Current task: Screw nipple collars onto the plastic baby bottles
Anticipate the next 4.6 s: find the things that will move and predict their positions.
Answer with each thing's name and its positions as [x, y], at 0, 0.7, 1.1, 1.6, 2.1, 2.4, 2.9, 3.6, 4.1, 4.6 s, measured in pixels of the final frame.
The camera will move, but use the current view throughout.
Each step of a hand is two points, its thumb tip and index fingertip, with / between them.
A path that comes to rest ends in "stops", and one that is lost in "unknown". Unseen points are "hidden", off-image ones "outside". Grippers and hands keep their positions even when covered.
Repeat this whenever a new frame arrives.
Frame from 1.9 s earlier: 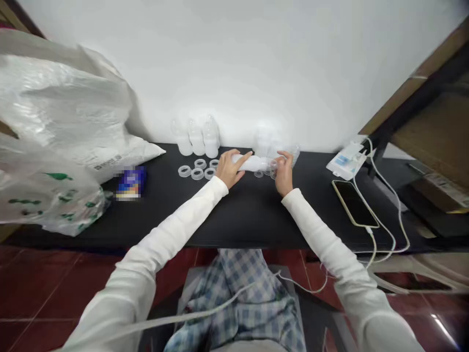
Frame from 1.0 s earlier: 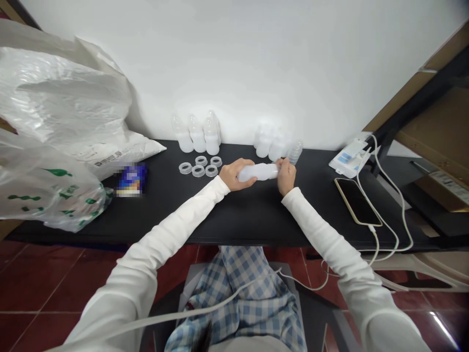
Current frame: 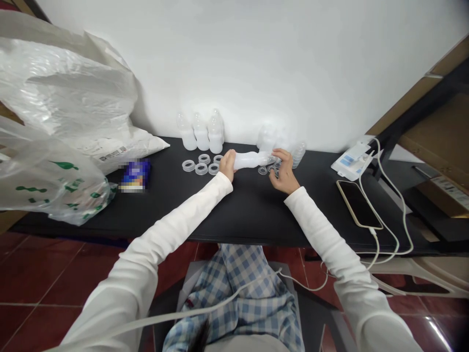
frosted baby bottle body: [248, 159] [244, 154] [248, 146] [257, 142] stops
clear dome bottle cap: [274, 159] [291, 158] [310, 147] [309, 151] [286, 157] [269, 167] [259, 171] [253, 166] [261, 162] [256, 163]
translucent screw collar ring: [265, 158] [283, 156] [308, 148] [305, 150] [283, 155] [260, 166] [252, 170] [245, 165] [254, 161] [249, 161]
left hand: [234, 146]/[236, 158] [229, 143]/[235, 154] [249, 155]/[241, 149] [256, 154]/[253, 146] [248, 154]/[252, 152] [258, 168]/[255, 174] [253, 160]/[245, 171] [247, 160]/[239, 165] [256, 161]/[249, 165] [248, 159]/[242, 165]
right hand: [269, 168]/[270, 153] [284, 158]/[283, 155] [299, 149]/[314, 145] [299, 151]/[313, 145] [276, 158]/[286, 149] [259, 171]/[265, 162] [250, 169]/[255, 168] [253, 171]/[242, 170] [254, 166]/[257, 154] [250, 169]/[249, 159]

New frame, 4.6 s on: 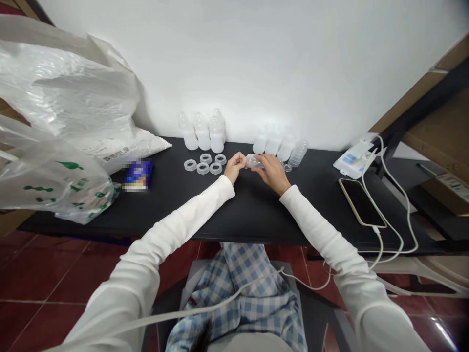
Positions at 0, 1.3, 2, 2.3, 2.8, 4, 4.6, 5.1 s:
clear dome bottle cap: [257, 162] [255, 165] [260, 164] [255, 164] [303, 150] [302, 169] stops
translucent screw collar ring: [250, 160] [247, 164] [251, 162] [247, 164] [241, 166] [254, 161] [254, 164] [249, 168]
clear silicone nipple: hidden hidden [258, 164] [254, 165] [248, 166] [261, 164] [261, 167] [255, 169]
left hand: [250, 158]/[243, 164] [251, 159]/[242, 164] [254, 153]/[246, 163] [248, 152]/[241, 164] [240, 156]/[236, 163] [257, 162]/[253, 164] [260, 167]/[247, 160] [253, 158]/[250, 165]
right hand: [252, 168]/[251, 158] [258, 169]/[248, 168] [254, 167]/[256, 157] [261, 168]/[248, 166] [296, 145]/[306, 133] [259, 167]/[257, 161] [261, 168]/[257, 163] [257, 168]/[255, 170]

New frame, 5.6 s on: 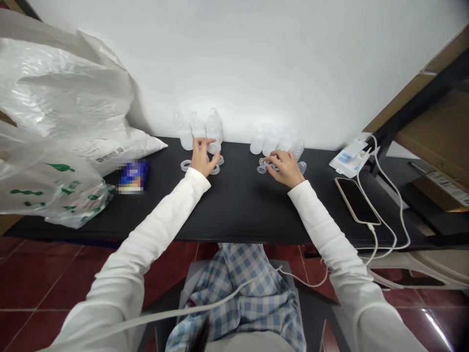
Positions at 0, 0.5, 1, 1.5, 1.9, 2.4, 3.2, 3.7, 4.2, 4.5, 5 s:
translucent screw collar ring: [214, 149] [182, 155] [189, 158] stops
clear silicone nipple: [263, 163] [262, 174] stops
frosted baby bottle body: [186, 138] [186, 138] [186, 138] [182, 138] [179, 139] [236, 163] [236, 165] [220, 150] [199, 135] [211, 133] [241, 134]
clear dome bottle cap: [178, 117] [178, 117] [178, 117] [178, 117] [193, 123] [264, 150] [265, 168] [285, 149] [293, 152] stops
translucent screw collar ring: [181, 125] [181, 125] [181, 125] [181, 125] [189, 128] [256, 154] [255, 167] [280, 147] [288, 152] stops
clear silicone nipple: hidden hidden hidden hidden hidden [263, 151] [264, 168] [284, 149] [292, 152] [293, 153] [290, 155]
left hand: [218, 151]/[213, 144] [186, 156]/[182, 154] [186, 151]/[184, 149] unknown
right hand: [268, 164]/[263, 160] [270, 175]/[261, 173] [268, 174]/[260, 171] [270, 163]/[262, 159] [268, 161]/[263, 151] [264, 164]/[260, 154] [255, 166]/[257, 165] [280, 157]/[275, 151] [283, 152]/[292, 142] stops

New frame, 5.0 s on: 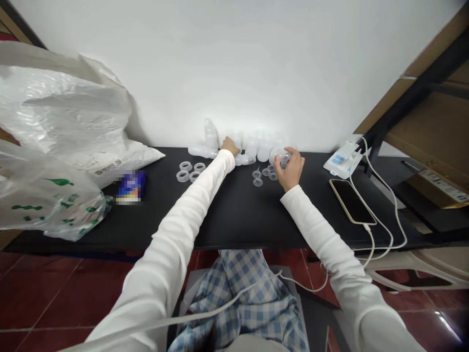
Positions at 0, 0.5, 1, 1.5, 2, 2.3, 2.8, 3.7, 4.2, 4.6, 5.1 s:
clear dome bottle cap: [284, 159] [272, 165] [260, 170] [253, 169] [257, 169] [253, 169] [298, 152] [294, 169] stops
translucent screw collar ring: [280, 158] [266, 163] [252, 168] [245, 168] [249, 167] [245, 168] [236, 165] [243, 162] [246, 170] [217, 159] [204, 159]
clear silicone nipple: [284, 159] [271, 165] [259, 170] [258, 169] [257, 169] [252, 168] [244, 166] [251, 164] [253, 172] [266, 165] [267, 176]
left hand: [237, 153]/[230, 140] [255, 166]/[255, 169] [250, 168]/[247, 173] [245, 163]/[238, 170] [250, 165]/[244, 170] [245, 160]/[239, 169] [234, 155]/[230, 166] [241, 162]/[239, 164] [248, 169]/[247, 165] [213, 145]/[219, 155] [211, 161]/[206, 153]
right hand: [276, 157]/[282, 149] [262, 164]/[268, 157] [250, 169]/[258, 168] [256, 174]/[245, 172] [251, 170]/[254, 163] [252, 174]/[244, 169] [290, 151]/[300, 137] [267, 162]/[267, 156] [250, 176]/[248, 172] [266, 168]/[263, 163] [271, 179]/[262, 173]

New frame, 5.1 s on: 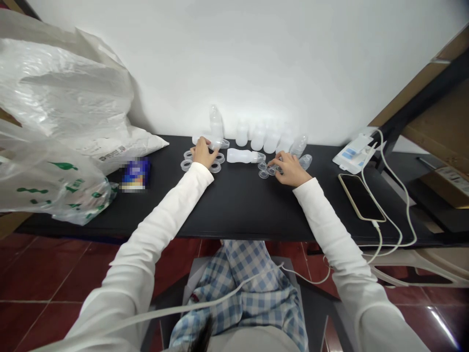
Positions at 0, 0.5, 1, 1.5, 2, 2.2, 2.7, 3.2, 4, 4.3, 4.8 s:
frosted baby bottle body: [239, 155] [239, 155] [238, 156] [249, 153] [243, 165] [243, 166] [231, 159] [233, 160] [255, 144] [264, 144] [263, 143]
clear dome bottle cap: [262, 157] [262, 157] [263, 156] [271, 144] [270, 157] [269, 159] [258, 151] [264, 154] [298, 148] [298, 148] [276, 157]
translucent screw collar ring: [255, 156] [255, 156] [254, 157] [264, 147] [262, 160] [262, 162] [250, 154] [253, 155] [292, 149] [293, 148] [271, 156]
clear silicone nipple: [261, 157] [261, 157] hidden hidden hidden hidden [258, 151] [263, 154] [297, 148] [296, 148] [275, 157]
left hand: [216, 151]/[211, 143] [211, 151]/[210, 147] [210, 152]/[209, 147] [215, 146]/[214, 141] [249, 171]/[247, 158] [249, 165]/[245, 159] [225, 141]/[230, 152] [229, 142]/[232, 153] [256, 154]/[248, 145] [261, 153]/[258, 143] [260, 159]/[258, 163]
right hand: [278, 171]/[269, 165] [265, 163]/[265, 157] [254, 162]/[254, 151] [255, 149]/[264, 133] [272, 142]/[273, 154] [273, 145]/[273, 157] [270, 150]/[268, 139] [259, 161]/[262, 151] [289, 144]/[294, 136] [292, 143]/[295, 137] [268, 149]/[271, 153]

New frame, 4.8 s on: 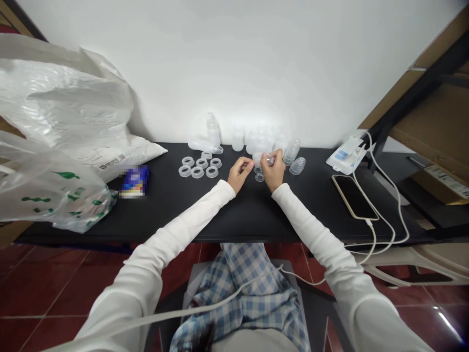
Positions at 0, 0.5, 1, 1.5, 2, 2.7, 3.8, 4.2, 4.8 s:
clear dome bottle cap: [270, 160] [255, 163] [254, 162] [256, 162] [246, 168] [306, 153] [303, 158] stops
translucent screw collar ring: [266, 159] [248, 161] [245, 162] [249, 160] [239, 168] [237, 160] [247, 164] [235, 167] [229, 173]
clear silicone nipple: [270, 160] [254, 163] [252, 162] [254, 162] [249, 162] [243, 162] [252, 167] [273, 159] [285, 172]
left hand: [255, 162]/[254, 166] [244, 159]/[238, 165] [245, 155]/[240, 164] [245, 153]/[238, 165] [242, 157]/[234, 165] [234, 149]/[229, 162] [246, 160]/[241, 158] [242, 170]/[236, 166] [228, 166]/[225, 162]
right hand: [262, 153]/[266, 156] [246, 163]/[251, 163] [247, 169]/[246, 157] [246, 162]/[251, 160] [245, 177]/[241, 180] [298, 151]/[308, 148] [249, 166]/[250, 168] [276, 162]/[272, 156] [284, 173]/[287, 167]

